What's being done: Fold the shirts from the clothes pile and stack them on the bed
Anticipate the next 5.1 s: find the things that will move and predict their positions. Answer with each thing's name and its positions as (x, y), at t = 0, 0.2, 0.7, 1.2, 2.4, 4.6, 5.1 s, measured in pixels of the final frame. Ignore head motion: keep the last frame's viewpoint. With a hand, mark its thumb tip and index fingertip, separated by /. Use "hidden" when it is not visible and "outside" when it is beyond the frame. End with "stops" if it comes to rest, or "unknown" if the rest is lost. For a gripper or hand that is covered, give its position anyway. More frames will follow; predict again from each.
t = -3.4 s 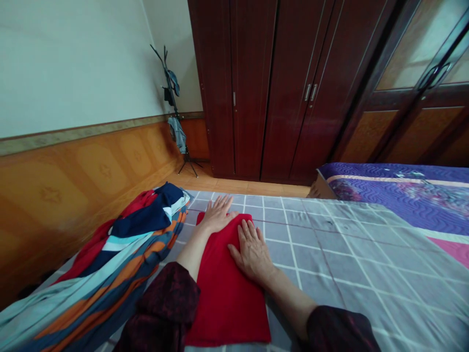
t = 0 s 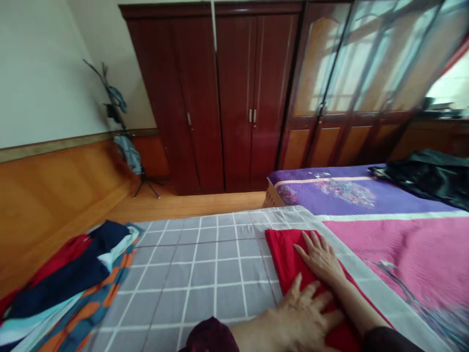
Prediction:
folded plain red shirt: (311, 284) (290, 292) stops
navy polo shirt with white and light blue trim: (73, 271) (73, 271) (73, 271) (73, 271) (141, 333) outside outside
left hand: outside/(355, 311) outside/(349, 313) outside/(205, 330) (34, 312)/(13, 299) outside/(138, 326) unknown
right hand: (300, 248)/(303, 235) (302, 254)/(296, 243) unknown

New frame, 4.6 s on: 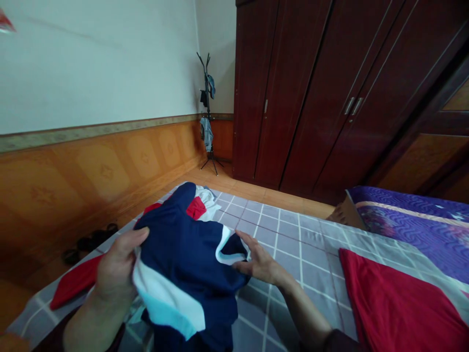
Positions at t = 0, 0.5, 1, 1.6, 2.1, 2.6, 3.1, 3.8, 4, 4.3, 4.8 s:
navy polo shirt with white and light blue trim: (187, 269) (197, 270) (211, 272) (260, 162) (247, 275) (245, 281) (247, 272) (252, 265) (254, 265) (256, 263) (257, 258)

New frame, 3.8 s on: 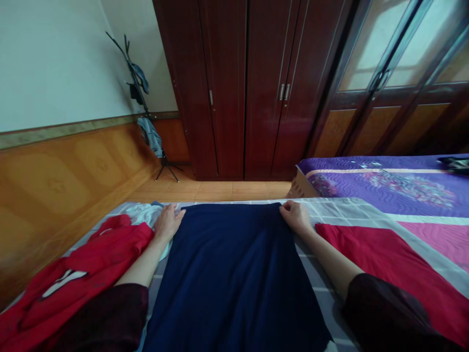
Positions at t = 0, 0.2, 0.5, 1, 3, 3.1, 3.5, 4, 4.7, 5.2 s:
navy polo shirt with white and light blue trim: (234, 284) (237, 282) (238, 279) (238, 272) (235, 265) (238, 265) (238, 273) (235, 287) (227, 285) (228, 293)
left hand: (183, 210)/(178, 208) (181, 209)/(179, 212) (187, 213)/(183, 217) (188, 213)/(186, 204) (171, 233)/(176, 226) (175, 225)/(175, 223) (179, 215)/(184, 207) (201, 222)/(197, 208) (179, 214)/(179, 210) (203, 224)/(198, 211)

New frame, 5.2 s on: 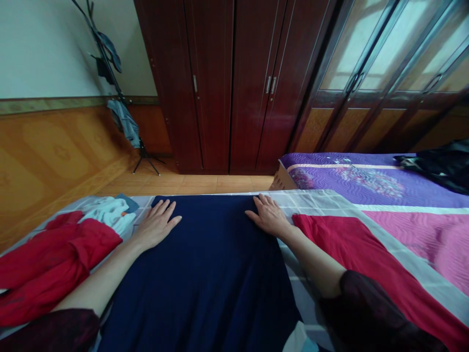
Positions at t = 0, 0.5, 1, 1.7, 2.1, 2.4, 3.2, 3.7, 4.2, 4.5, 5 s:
navy polo shirt with white and light blue trim: (207, 279) (207, 279) (205, 311) (205, 316) (211, 316) (210, 319) outside outside outside outside (215, 332)
left hand: (179, 217)/(175, 203) (181, 215)/(176, 202) outside/(192, 320) outside/(183, 322) outside/(114, 303) outside outside unknown
right hand: (245, 211)/(251, 199) (248, 222)/(255, 205) outside outside outside/(309, 338) unknown

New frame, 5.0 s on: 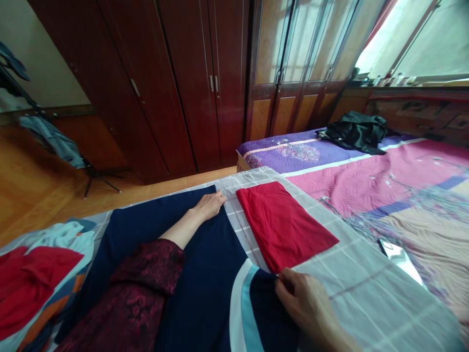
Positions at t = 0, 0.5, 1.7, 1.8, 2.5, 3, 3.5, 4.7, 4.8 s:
navy polo shirt with white and light blue trim: (180, 284) (168, 289) (157, 297) (157, 295) (163, 291) stops
left hand: (222, 202)/(225, 206) (231, 250)/(236, 235) outside/(177, 319) outside/(202, 323) outside/(177, 320) (169, 340)/(164, 288) outside outside outside
right hand: (280, 280)/(283, 294) (273, 289)/(277, 277) (216, 251)/(206, 244) (218, 253)/(208, 249) (223, 250)/(221, 254) (219, 249)/(218, 253) (219, 250)/(221, 253) (208, 256)/(210, 251) (206, 257)/(207, 245)

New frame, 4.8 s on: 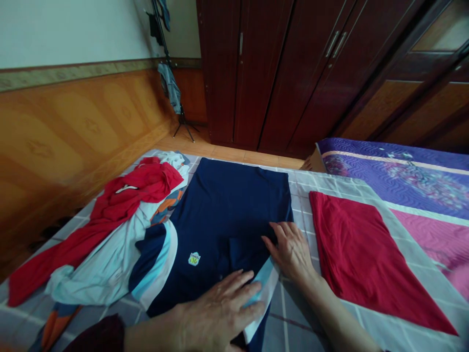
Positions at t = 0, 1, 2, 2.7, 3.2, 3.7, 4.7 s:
navy polo shirt with white and light blue trim: (229, 236) (235, 233) (229, 231) (240, 228) (241, 227) (239, 227) (236, 226)
left hand: outside/(269, 314) (148, 243)/(149, 244) (155, 235)/(150, 229) (178, 323)/(185, 301) (180, 307)/(192, 298) (189, 218)/(206, 208) (182, 214)/(182, 212)
right hand: (267, 236)/(270, 227) (170, 333)/(167, 281) (172, 319)/(169, 281) (204, 249)/(204, 233) (221, 237)/(225, 237) (225, 234)/(219, 236) (220, 238)/(213, 239)

